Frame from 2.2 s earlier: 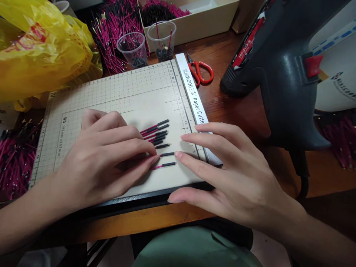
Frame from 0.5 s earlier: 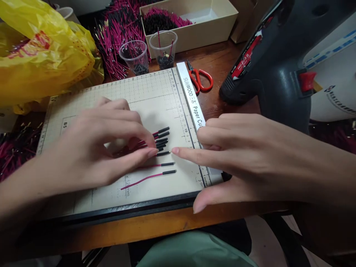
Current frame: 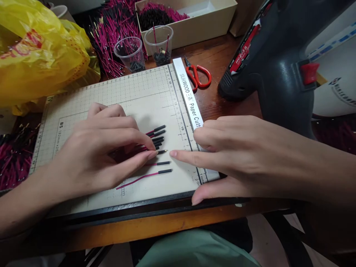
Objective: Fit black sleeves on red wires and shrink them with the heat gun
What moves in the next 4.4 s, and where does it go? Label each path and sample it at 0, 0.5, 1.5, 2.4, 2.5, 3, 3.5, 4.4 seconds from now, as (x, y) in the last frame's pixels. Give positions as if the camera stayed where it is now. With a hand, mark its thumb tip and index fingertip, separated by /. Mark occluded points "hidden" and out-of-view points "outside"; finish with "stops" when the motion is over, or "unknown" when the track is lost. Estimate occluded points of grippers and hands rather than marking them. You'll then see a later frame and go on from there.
left hand: (155, 149)/(154, 153) (156, 152)/(154, 158) (155, 155)/(150, 158) (157, 160)/(150, 161) (156, 161)/(151, 164) (156, 163)/(153, 166) (155, 163)/(151, 168) (152, 158)/(149, 164)
right hand: (191, 197)/(179, 156) (191, 197)/(174, 154) (191, 196)/(173, 153) (194, 201)/(178, 156) (197, 205)/(182, 159) (196, 211)/(185, 164) (196, 210)/(181, 163) (192, 202)/(183, 159)

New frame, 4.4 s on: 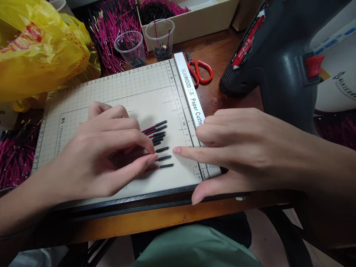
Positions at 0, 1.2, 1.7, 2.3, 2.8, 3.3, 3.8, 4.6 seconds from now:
red wire with black sleeve: (156, 151) (149, 153) stops
red wire with black sleeve: hidden (152, 135) (152, 134) (155, 141) (155, 141) (156, 143) (156, 143) (152, 143)
red wire with black sleeve: (154, 126) (154, 126) (145, 110) stops
left hand: (154, 152)/(150, 158) (147, 132)/(146, 139) (146, 130)/(148, 137) (151, 139)/(150, 143) (150, 139)/(152, 143) (151, 141)/(151, 145) (152, 143)/(151, 146) (149, 123)/(149, 129)
right hand: (193, 194)/(185, 153) (185, 184)/(172, 142) (184, 174)/(173, 136) (190, 181)/(170, 140) (188, 182)/(167, 140) (192, 185)/(171, 140) (191, 183)/(170, 140) (183, 163)/(171, 128)

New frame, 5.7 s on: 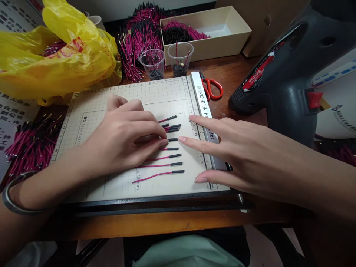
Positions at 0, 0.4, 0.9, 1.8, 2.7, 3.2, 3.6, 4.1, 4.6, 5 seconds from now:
right hand: (196, 173)/(180, 138) (197, 174)/(181, 140) (196, 173)/(181, 140) (194, 180)/(180, 141) (192, 191)/(181, 142) (197, 182)/(182, 140) (197, 179)/(183, 141) (197, 187)/(178, 146) (196, 191)/(177, 145) (198, 187)/(178, 146)

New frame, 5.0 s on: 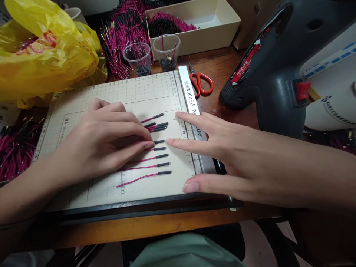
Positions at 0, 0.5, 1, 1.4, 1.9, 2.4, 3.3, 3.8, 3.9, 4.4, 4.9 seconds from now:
right hand: (182, 189)/(165, 145) (181, 184)/(167, 148) (182, 179)/(168, 146) (180, 186)/(166, 147) (180, 188)/(165, 146) (179, 183)/(165, 145) (179, 183)/(163, 160) (181, 185)/(165, 153) (180, 184)/(164, 152) (176, 190)/(166, 149) (179, 187)/(166, 149)

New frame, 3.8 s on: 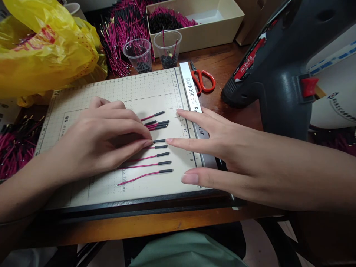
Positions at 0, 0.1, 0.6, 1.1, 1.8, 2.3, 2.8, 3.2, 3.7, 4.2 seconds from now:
left hand: (151, 142)/(150, 146) (150, 142)/(150, 145) (151, 142)/(149, 146) (150, 142)/(151, 146) (150, 142)/(151, 147) (149, 140)/(150, 144) (152, 128)/(151, 134) stops
right hand: (183, 183)/(166, 151) (182, 183)/(166, 150) (178, 189)/(167, 148) (181, 186)/(167, 148) (180, 189)/(167, 147) (184, 174)/(171, 140) (181, 160)/(171, 131) (181, 167)/(168, 136) (180, 167)/(167, 136) (180, 170)/(167, 137)

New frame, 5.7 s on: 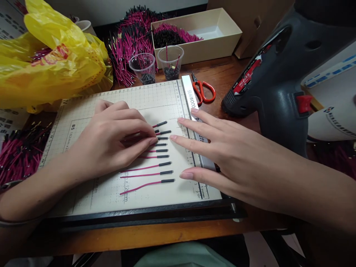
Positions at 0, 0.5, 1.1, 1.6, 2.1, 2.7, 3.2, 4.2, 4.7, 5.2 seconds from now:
red wire with black sleeve: (155, 131) (155, 131) (155, 131) (155, 131) (155, 131) (150, 132) (153, 132) (151, 117) stops
red wire with black sleeve: (156, 125) (156, 125) (156, 125) (156, 125) (156, 125) (156, 125) (155, 126) (154, 104) stops
left hand: (156, 137)/(154, 143) (156, 137)/(154, 141) (156, 137)/(153, 142) (156, 136)/(154, 141) (156, 136)/(154, 141) (152, 126)/(148, 132) (153, 130)/(149, 134) (163, 127)/(160, 134) (157, 132)/(155, 138) (157, 131)/(155, 137)
right hand: (181, 167)/(170, 139) (179, 171)/(169, 141) (179, 171)/(169, 141) (180, 172)/(169, 142) (176, 176)/(169, 139) (181, 171)/(176, 136) (176, 172)/(180, 140) (181, 169)/(171, 131) (176, 171)/(168, 135) (176, 169)/(169, 136)

